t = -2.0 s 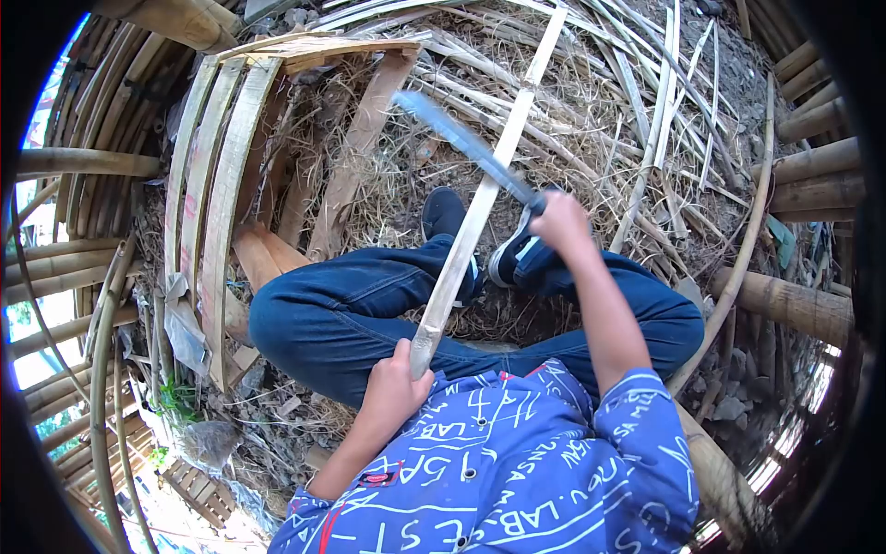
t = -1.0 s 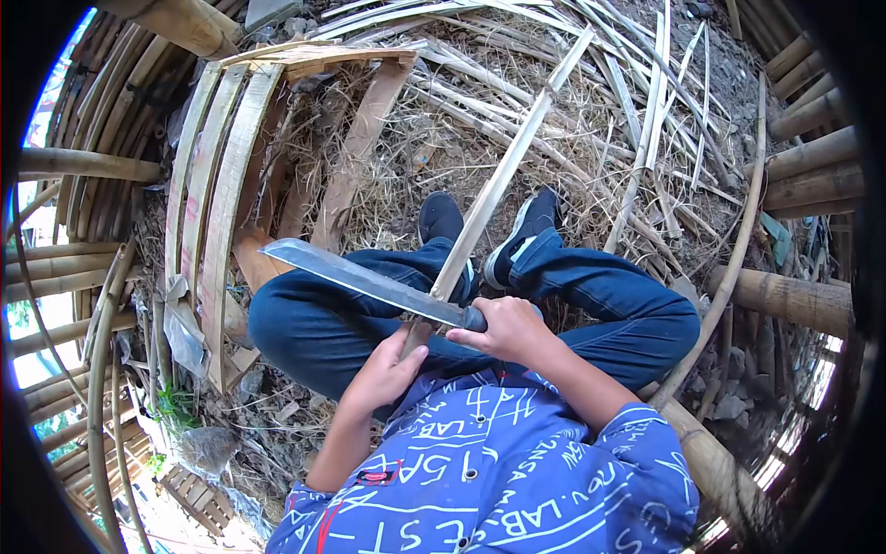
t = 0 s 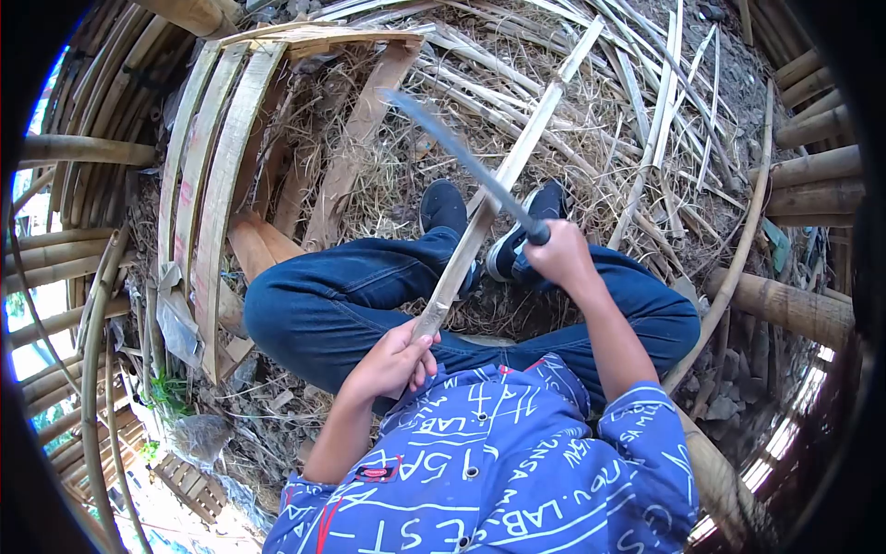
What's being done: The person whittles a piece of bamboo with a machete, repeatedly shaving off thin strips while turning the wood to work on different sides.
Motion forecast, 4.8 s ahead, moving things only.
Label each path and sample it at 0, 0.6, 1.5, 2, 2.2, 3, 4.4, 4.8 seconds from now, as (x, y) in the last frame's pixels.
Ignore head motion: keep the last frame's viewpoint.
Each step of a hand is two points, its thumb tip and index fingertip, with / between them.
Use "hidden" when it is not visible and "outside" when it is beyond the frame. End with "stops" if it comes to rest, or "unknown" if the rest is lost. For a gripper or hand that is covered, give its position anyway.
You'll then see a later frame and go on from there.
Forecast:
machete with dark handle: (478, 169) (418, 267) (452, 215) (486, 173) (443, 226) (491, 155) (495, 159) (424, 252)
right hand: (528, 239)/(536, 237) (500, 303)/(510, 294) (526, 255)/(536, 247) (535, 228)/(544, 225) (522, 259)/(531, 252) (536, 211)/(542, 212) (546, 220)/(552, 218) (508, 287)/(515, 276)

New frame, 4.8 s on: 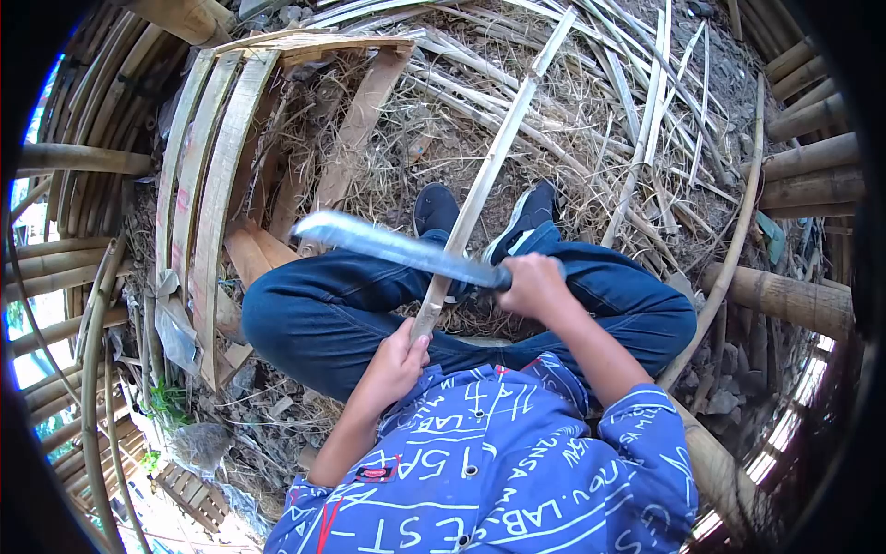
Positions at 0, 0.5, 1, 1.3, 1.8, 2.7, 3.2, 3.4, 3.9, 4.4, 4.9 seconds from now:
machete with dark handle: (418, 255) (457, 195) (485, 174) (457, 202) (474, 176) (481, 170) (470, 201) (492, 164) (491, 161) (516, 145) (482, 166)
left hand: (427, 332)/(430, 334) (427, 330)/(430, 331) (428, 336)/(430, 337) (426, 331)/(429, 332) (427, 334)/(428, 334) (424, 342)/(426, 344) (421, 344)/(424, 342) (421, 340)/(423, 338) (417, 342)/(419, 338) (414, 351)/(416, 347) (415, 351)/(416, 348)
right hand: (502, 286)/(509, 276) (520, 254)/(526, 250) (545, 224)/(549, 219) (528, 253)/(535, 247) (533, 232)/(541, 231) (539, 219)/(547, 218) (545, 234)/(552, 228) (551, 208)/(560, 205) (547, 212)/(556, 207) (567, 193)/(575, 192) (542, 219)/(550, 214)

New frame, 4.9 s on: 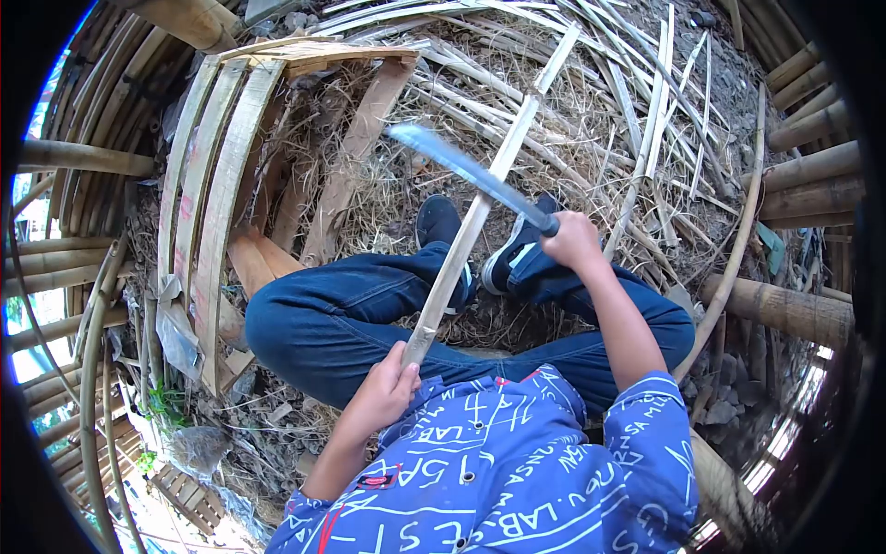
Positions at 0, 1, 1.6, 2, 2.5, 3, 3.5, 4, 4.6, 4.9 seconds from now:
machete with dark handle: (485, 180) (497, 171) (497, 166) (503, 168) (484, 183) (491, 176) (517, 154) (537, 149) (495, 179) (505, 164)
long bamboo strip: (480, 205) (482, 210) (479, 203) (480, 210) (479, 211) (479, 218) (480, 225) (481, 241) (474, 232) (475, 228)
left hand: (416, 363)/(417, 360) (415, 366)/(418, 356) (413, 363)/(415, 355) (410, 369)/(411, 361) (409, 374)/(410, 366) (402, 381)/(403, 374) (393, 393)/(393, 389) (388, 404)/(387, 401) (388, 394)/(385, 386) (387, 389)/(385, 382)
right hand: (543, 233)/(551, 228) (552, 221)/(559, 216) (548, 220)/(555, 217) (555, 218)/(561, 215) (548, 225)/(558, 222) (556, 218)/(563, 214) (570, 202)/(579, 197) (577, 203)/(585, 202) (542, 231)/(546, 229) (551, 218)/(559, 214)

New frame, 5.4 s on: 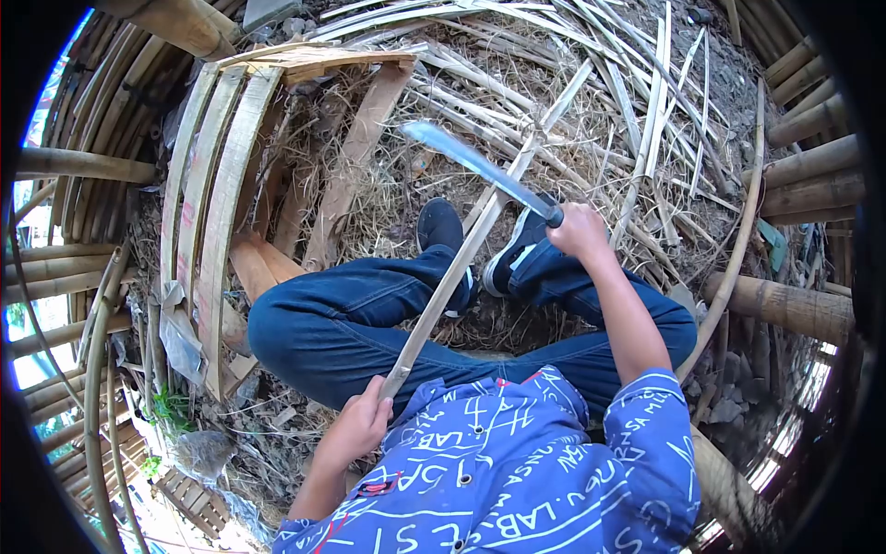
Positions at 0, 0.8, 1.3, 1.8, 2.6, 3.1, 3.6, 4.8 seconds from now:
machete with dark handle: (494, 175) (529, 147) (531, 150) (542, 151) (540, 153) (535, 158) (539, 146) (543, 142)
right hand: (553, 220)/(560, 216) (573, 202)/(584, 198) (572, 202)/(579, 199) (583, 206)/(590, 197) (588, 200)/(591, 194) (587, 200)/(589, 193) (585, 199)/(590, 192) (579, 201)/(580, 198)

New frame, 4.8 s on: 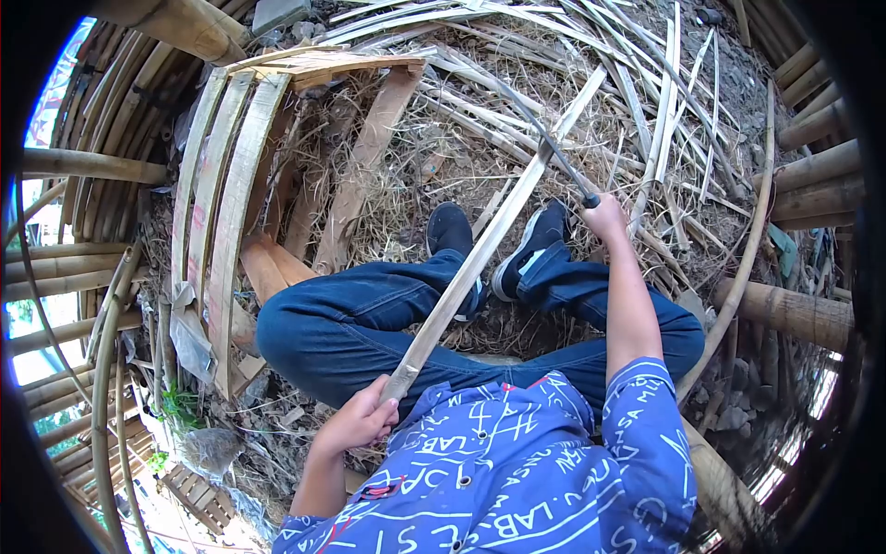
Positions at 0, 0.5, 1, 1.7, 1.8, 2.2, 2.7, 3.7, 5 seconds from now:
machete with dark handle: (552, 147) (560, 144) (560, 216) (548, 142) (543, 141) (557, 154) (558, 147) (362, 310) (493, 196)
long bamboo strip: (487, 241) (489, 242) (485, 243) (479, 232) (472, 229) (481, 239) (481, 235) (462, 244) (464, 246)
left hand: (397, 400)/(402, 395) (398, 398)/(404, 393) (402, 401)/(408, 393) (393, 394)/(396, 395) (383, 393)/(388, 398) (383, 394)/(386, 403) (383, 393)/(386, 403) (379, 377)/(378, 382) (384, 380)/(383, 382)
right hand: (589, 206)/(589, 203) (576, 213)/(582, 215) (552, 244)/(558, 247) (588, 195)/(594, 192) (589, 191)/(593, 187) (600, 202)/(607, 196) (584, 210)/(587, 207) (449, 354)/(449, 334) (552, 260)/(559, 254)

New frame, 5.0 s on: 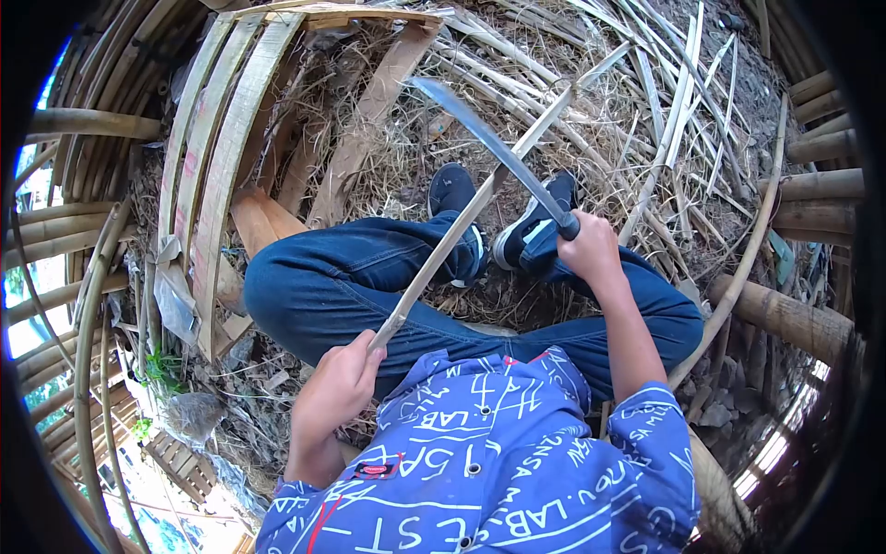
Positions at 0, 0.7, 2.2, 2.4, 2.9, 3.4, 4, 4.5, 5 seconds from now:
machete with dark handle: (507, 158) (433, 195) (518, 133) (398, 242) (527, 130) (506, 137) (550, 108) (551, 106) (392, 230)
long bamboo strip: (478, 202) (488, 202) (491, 197) (491, 192) (481, 202) (476, 196) (475, 196) (478, 193) (479, 181)
left hand: (382, 342)/(380, 345) (394, 349)/(387, 350) (395, 344)/(392, 346) (392, 341)/(389, 344) (374, 364)/(375, 367) (367, 356)/(369, 362) (362, 360)/(365, 369) (360, 360)/(360, 363) (374, 334)/(372, 338)
right hand: (563, 229)/(569, 224) (516, 264)/(524, 251) (564, 213)/(568, 208) (499, 302)/(504, 286) (572, 197)/(575, 189) (556, 205)/(562, 198) (587, 167)/(591, 159) (593, 169)/(594, 161) (493, 280)/(501, 264)

